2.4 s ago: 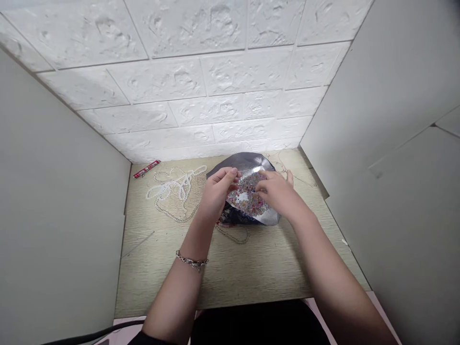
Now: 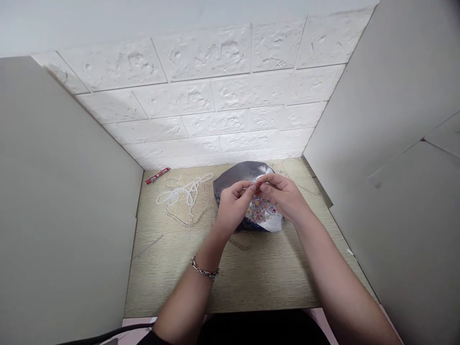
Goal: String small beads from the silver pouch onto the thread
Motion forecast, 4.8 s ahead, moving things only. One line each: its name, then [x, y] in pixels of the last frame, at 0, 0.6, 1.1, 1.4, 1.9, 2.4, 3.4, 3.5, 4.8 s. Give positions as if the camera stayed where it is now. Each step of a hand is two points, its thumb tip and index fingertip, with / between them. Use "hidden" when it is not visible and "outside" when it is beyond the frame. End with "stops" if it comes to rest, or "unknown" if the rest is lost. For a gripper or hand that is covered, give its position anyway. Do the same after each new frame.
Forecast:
left hand: [258, 186]/[260, 189] [257, 187]/[257, 192] [258, 187]/[259, 193] [257, 187]/[259, 193] [256, 187]/[259, 194] [257, 188]/[259, 195] [256, 188]/[259, 194] [255, 188]/[260, 193] [254, 185]/[250, 197]

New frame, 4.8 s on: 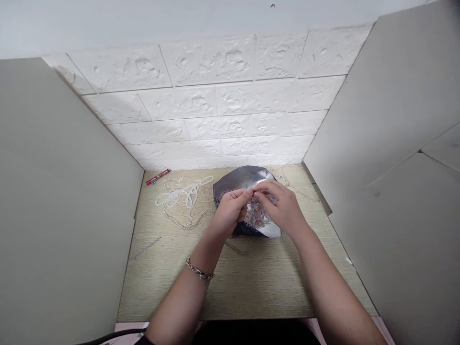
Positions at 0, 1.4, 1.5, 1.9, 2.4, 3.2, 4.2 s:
thread strung with red and clear beads: [237, 250] [241, 245] [241, 245] [248, 247] [247, 254] stops
left hand: [255, 190]/[250, 201] [265, 217]/[262, 225] [265, 217]/[262, 225] [264, 217]/[269, 227] [240, 186]/[255, 190] [255, 190]/[257, 198] [247, 186]/[253, 189]

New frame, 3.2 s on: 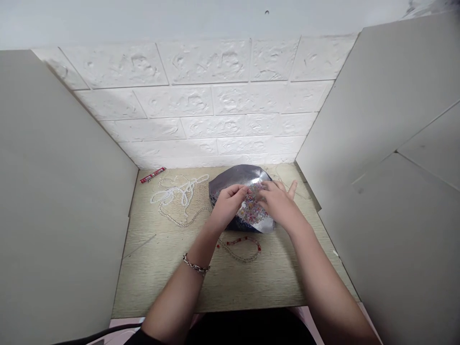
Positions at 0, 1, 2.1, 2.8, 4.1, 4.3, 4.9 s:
left hand: [249, 187]/[251, 195] [241, 183]/[247, 187] [242, 184]/[249, 189] [241, 184]/[246, 188] [239, 183]/[244, 188] [243, 185]/[248, 189] [251, 190]/[257, 190]
right hand: [260, 200]/[258, 203] [259, 203]/[257, 207] [255, 204]/[254, 207] [257, 196]/[254, 199] [250, 192]/[248, 197] [250, 191]/[249, 190] [255, 189]/[253, 186]

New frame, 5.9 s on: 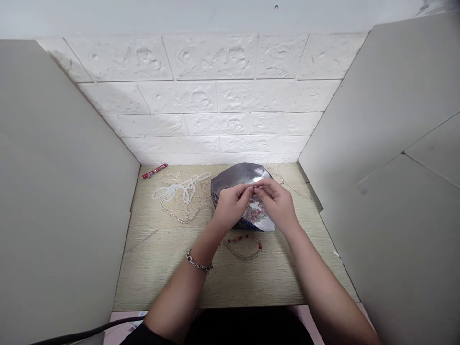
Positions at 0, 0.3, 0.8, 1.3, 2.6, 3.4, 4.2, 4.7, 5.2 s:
left hand: [254, 188]/[258, 190] [254, 188]/[258, 190] [254, 189]/[258, 190] [253, 189]/[259, 192] [251, 190]/[252, 204] [258, 191]/[261, 200] [237, 181]/[242, 189] [241, 182]/[241, 191] [253, 188]/[256, 195]
right hand: [256, 190]/[254, 187] [257, 189]/[255, 187] [257, 190]/[255, 187] [257, 191]/[252, 188] [268, 186]/[264, 187] [263, 188]/[258, 188] [264, 200]/[263, 201] [264, 189]/[260, 192] [257, 187]/[254, 185]

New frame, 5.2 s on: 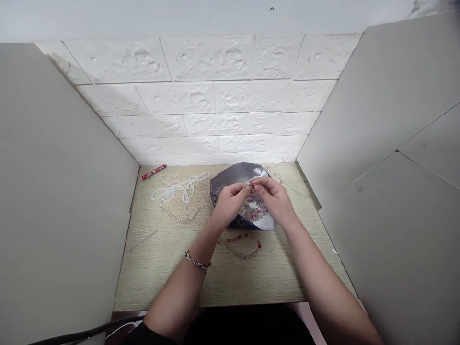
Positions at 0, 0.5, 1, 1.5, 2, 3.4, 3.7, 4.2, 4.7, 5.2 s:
left hand: [252, 187]/[255, 195] [255, 188]/[257, 196] [255, 188]/[258, 196] [253, 189]/[259, 192] [253, 189]/[257, 196] [258, 193]/[259, 205] [259, 192]/[261, 202] [244, 182]/[248, 189] [242, 182]/[244, 191] [254, 187]/[260, 190]
right hand: [255, 186]/[253, 185] [255, 188]/[255, 186] [256, 190]/[256, 187] [254, 190]/[254, 188] [253, 192]/[252, 191] [267, 183]/[265, 185] [262, 187]/[259, 188] [264, 204]/[262, 209] [261, 198]/[259, 202] [262, 188]/[262, 184]

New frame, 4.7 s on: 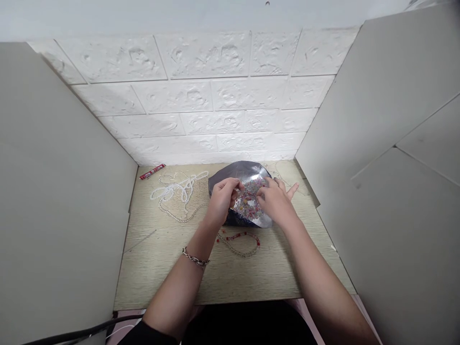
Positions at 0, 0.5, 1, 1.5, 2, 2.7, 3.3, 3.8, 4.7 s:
left hand: [239, 181]/[242, 189] [252, 185]/[258, 188] [254, 188]/[259, 191] [255, 188]/[261, 192] [258, 190]/[263, 193] [256, 189]/[263, 192] [256, 187]/[257, 202] [258, 189]/[251, 205] [235, 177]/[238, 183]
right hand: [260, 196]/[257, 200] [259, 185]/[260, 182] [258, 188]/[260, 183] [258, 188]/[261, 183] [260, 186]/[262, 182] [257, 188]/[258, 185] [254, 190]/[254, 186] [257, 186]/[254, 189] [281, 173]/[277, 172]

